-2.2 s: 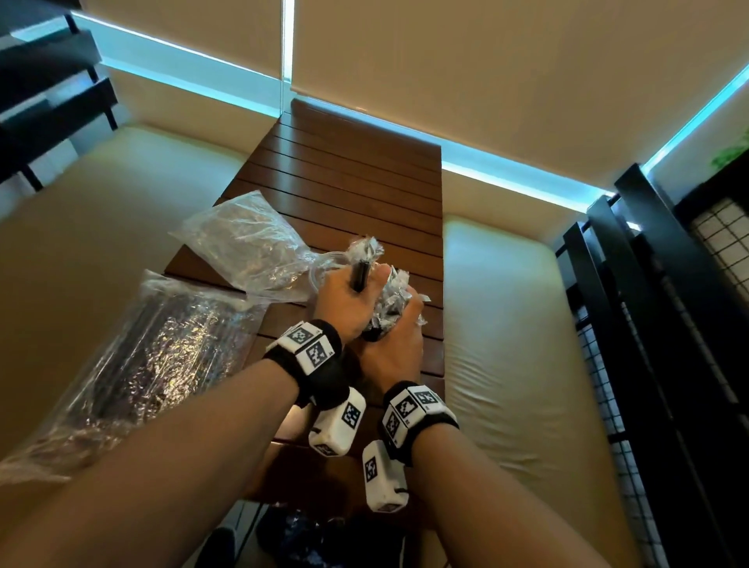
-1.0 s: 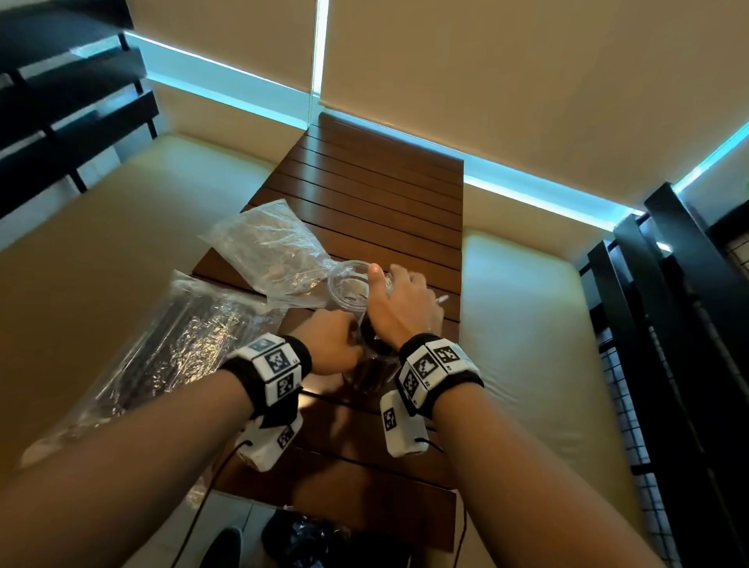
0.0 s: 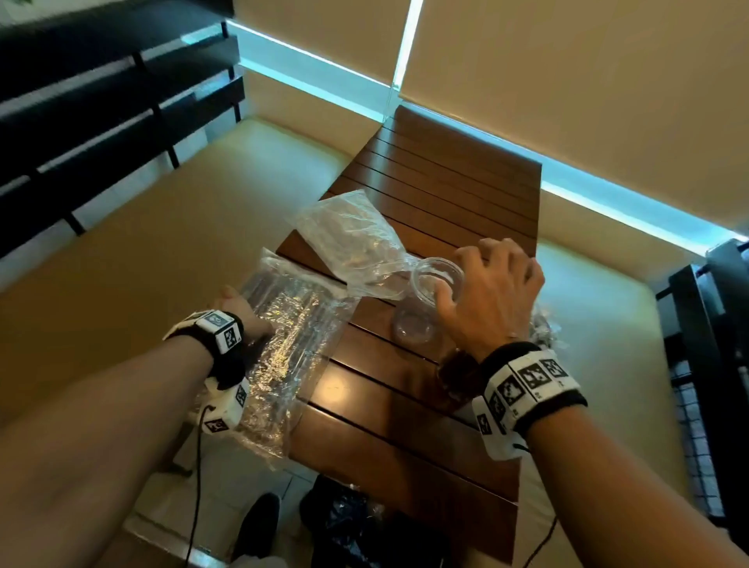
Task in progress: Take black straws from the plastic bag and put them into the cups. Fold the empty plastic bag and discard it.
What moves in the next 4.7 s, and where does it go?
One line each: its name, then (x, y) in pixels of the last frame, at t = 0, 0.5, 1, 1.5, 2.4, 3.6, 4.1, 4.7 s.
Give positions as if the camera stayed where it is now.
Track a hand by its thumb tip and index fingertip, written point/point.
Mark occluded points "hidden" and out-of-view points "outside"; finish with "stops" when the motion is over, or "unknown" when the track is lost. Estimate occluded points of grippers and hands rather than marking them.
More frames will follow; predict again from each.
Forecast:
clear plastic bag of black straws: (287, 340) (242, 318) (179, 194) (252, 270) (287, 267) (321, 245) (314, 266) (248, 273)
clear plastic cup: (426, 299) (426, 299) (426, 299) (426, 299) (426, 299) (420, 291) (381, 335) (359, 291)
left hand: (274, 328)/(220, 287) (240, 337)/(227, 334) (217, 198)/(223, 220) (344, 240)/(323, 235) (342, 240)/(342, 244) (336, 215)/(335, 222) (342, 235)/(339, 244) (309, 236)/(305, 243)
right hand: (439, 283)/(457, 261) (317, 328)/(320, 321) (302, 273)/(312, 260) (352, 193)/(374, 187) (352, 219)/(351, 223) (415, 312)/(415, 312) (408, 285)/(415, 306) (318, 268)/(321, 254)

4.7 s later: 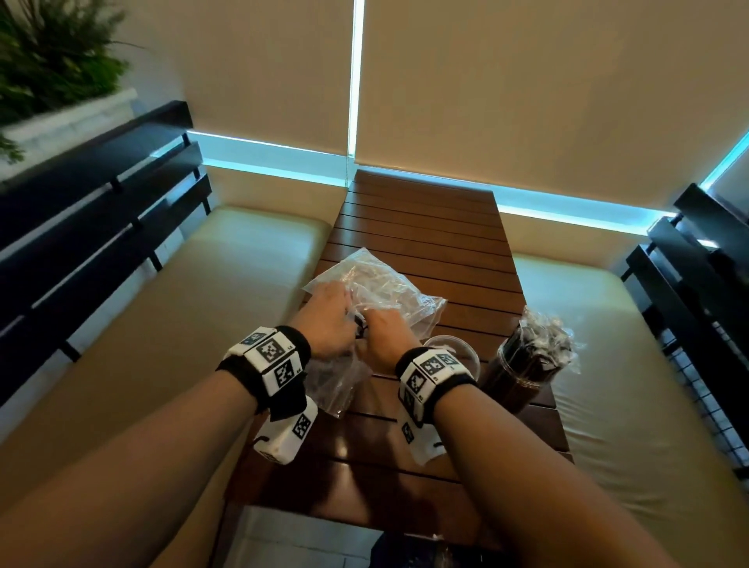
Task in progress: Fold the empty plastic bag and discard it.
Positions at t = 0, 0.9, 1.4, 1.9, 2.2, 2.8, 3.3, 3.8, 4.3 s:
clear plastic bag of black straws: (339, 357) (342, 355) (345, 368) (350, 371) (349, 372) (344, 345) (343, 326) (348, 319) (360, 363)
bunch of black straws: hidden hidden hidden hidden hidden (350, 322) (380, 302) (463, 311) (426, 253)
left hand: (348, 309)/(349, 317) (341, 316)/(336, 314) (334, 334)/(342, 338) (336, 337)/(346, 339) (336, 340)/(351, 339) (334, 320)/(329, 317) (338, 305)/(331, 303) (346, 326)/(341, 325) (411, 334)/(378, 316)
right hand: (357, 335)/(354, 322) (345, 323)/(339, 316) unknown

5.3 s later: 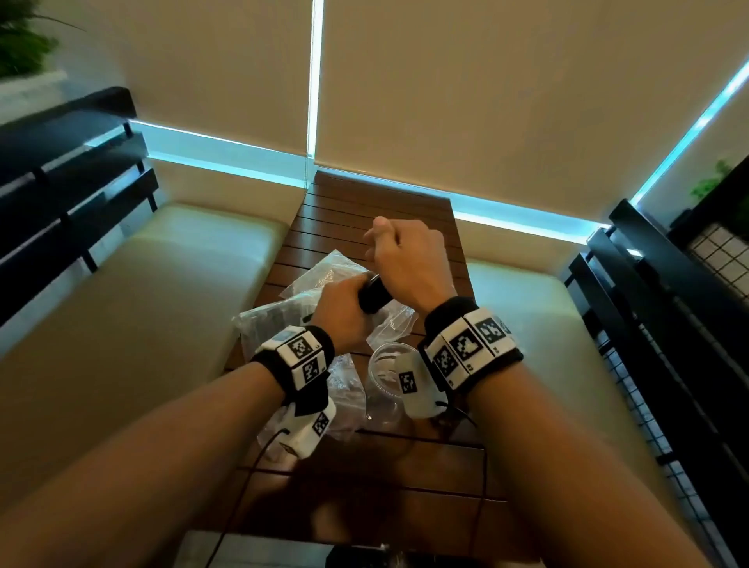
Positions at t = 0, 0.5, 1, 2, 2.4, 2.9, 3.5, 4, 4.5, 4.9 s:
clear plastic bag of black straws: (293, 340) (293, 340) (293, 340) (303, 340) (294, 362) (293, 369) (300, 366) (321, 351) (301, 342) (301, 342)
bunch of black straws: (373, 294) (413, 307) (399, 367) stops
bunch of black straws: hidden hidden hidden hidden hidden hidden (308, 353) (371, 322) (370, 261) (325, 240)
left hand: (385, 310)/(383, 299) (426, 323)/(426, 313) (408, 392)/(403, 338) (303, 352)/(312, 345) (293, 336)/(300, 332) (303, 351)/(315, 342) (302, 334)/(312, 328) (318, 312)/(316, 321) (375, 297)/(380, 283) (357, 242)/(345, 250)
right hand: (377, 213)/(367, 247) (401, 255)/(399, 256) (402, 337)/(400, 347) (331, 406)/(330, 412) (302, 352)/(301, 353) (305, 372)/(309, 367) (319, 350)/(315, 336) (392, 304)/(390, 314) (395, 294)/(387, 270) (338, 309)/(351, 273)

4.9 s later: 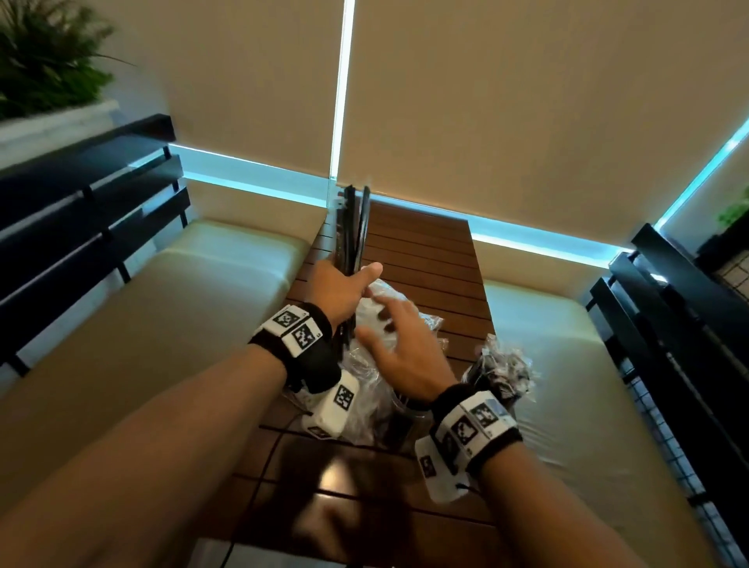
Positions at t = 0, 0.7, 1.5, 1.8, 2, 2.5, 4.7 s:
clear plastic bag of black straws: (363, 381) (363, 381) (363, 381) (363, 381) (363, 381) (363, 381) (312, 355)
bunch of black straws: (349, 260) (422, 286) (431, 379) (426, 391) (429, 388) (418, 392) hidden
left hand: (379, 262)/(366, 270) (449, 306)/(438, 303) (418, 409)/(406, 342) (415, 405)/(398, 404) (420, 396)/(419, 400) (409, 376)/(397, 386) (297, 369)/(305, 367)
right hand: (359, 325)/(372, 291) (411, 253)/(417, 244) (421, 348)/(425, 356) (436, 361)/(426, 358) (441, 370)/(430, 369) (423, 370)/(423, 360) (336, 383)/(338, 373)

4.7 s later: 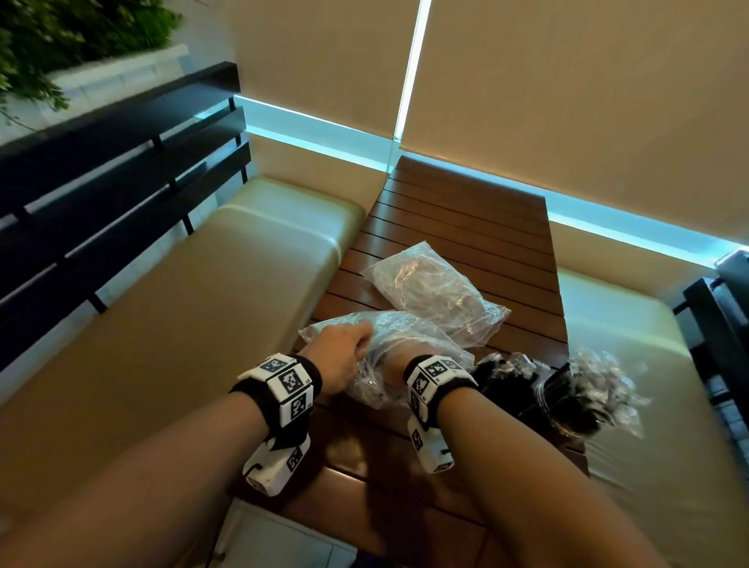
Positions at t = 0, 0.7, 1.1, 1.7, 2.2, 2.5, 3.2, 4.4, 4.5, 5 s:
clear plastic bag of black straws: (374, 351) (402, 343) (398, 349) (376, 317) (404, 349) stops
bunch of black straws: hidden (426, 334) (405, 340) (475, 322) (468, 272) (402, 251) (470, 294) (494, 332) (493, 338) (475, 380)
left hand: (350, 353)/(359, 352) (383, 337)/(382, 337) (374, 339)/(378, 340) (364, 324)/(370, 307) (455, 246)/(463, 288) (443, 230)/(437, 246) (482, 304)/(474, 288) (528, 332)/(506, 339) (523, 344)/(512, 347) (483, 389)/(493, 390)
right hand: (389, 371)/(391, 359) (428, 354)/(431, 346) (418, 360)/(411, 354) (502, 346)/(485, 327) (479, 324)/(479, 274) (402, 332)/(427, 256) (485, 185)/(444, 224) (474, 397)/(506, 348) (476, 395)/(506, 349) (497, 327)/(501, 297)

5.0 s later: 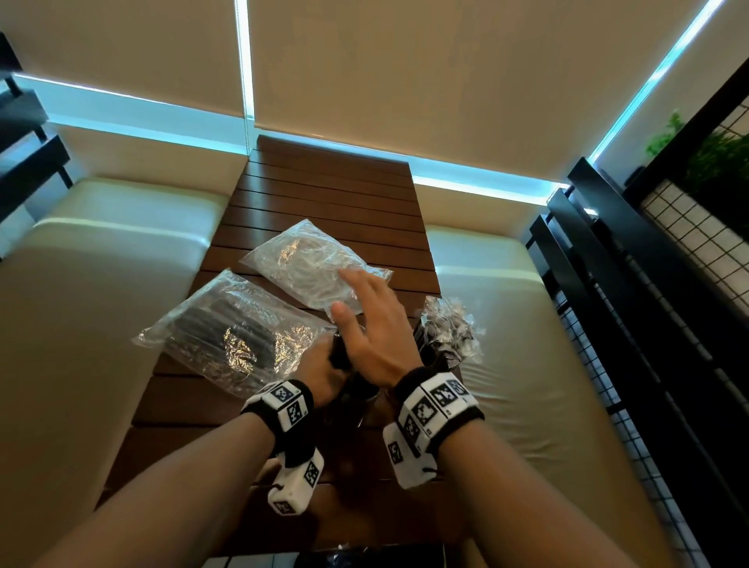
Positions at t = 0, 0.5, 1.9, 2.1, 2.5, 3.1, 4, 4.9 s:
clear plastic bag of black straws: (238, 337) (238, 337) (224, 337) (218, 326) (212, 320) (216, 339) (218, 341) (224, 339)
left hand: (353, 361)/(359, 360) (355, 393)/(351, 347) (274, 405)/(272, 373) (282, 371)/(271, 361) (217, 324)/(222, 336) (190, 321)/(195, 337) (205, 342)/(202, 326) (222, 323)/(238, 310)
right hand: (337, 302)/(340, 270) (333, 339)/(333, 333) (307, 337)/(312, 343) (303, 353)/(310, 351) (261, 342)/(262, 333) (242, 330)/(266, 344) (239, 358)/(229, 324) (241, 341)/(245, 335)

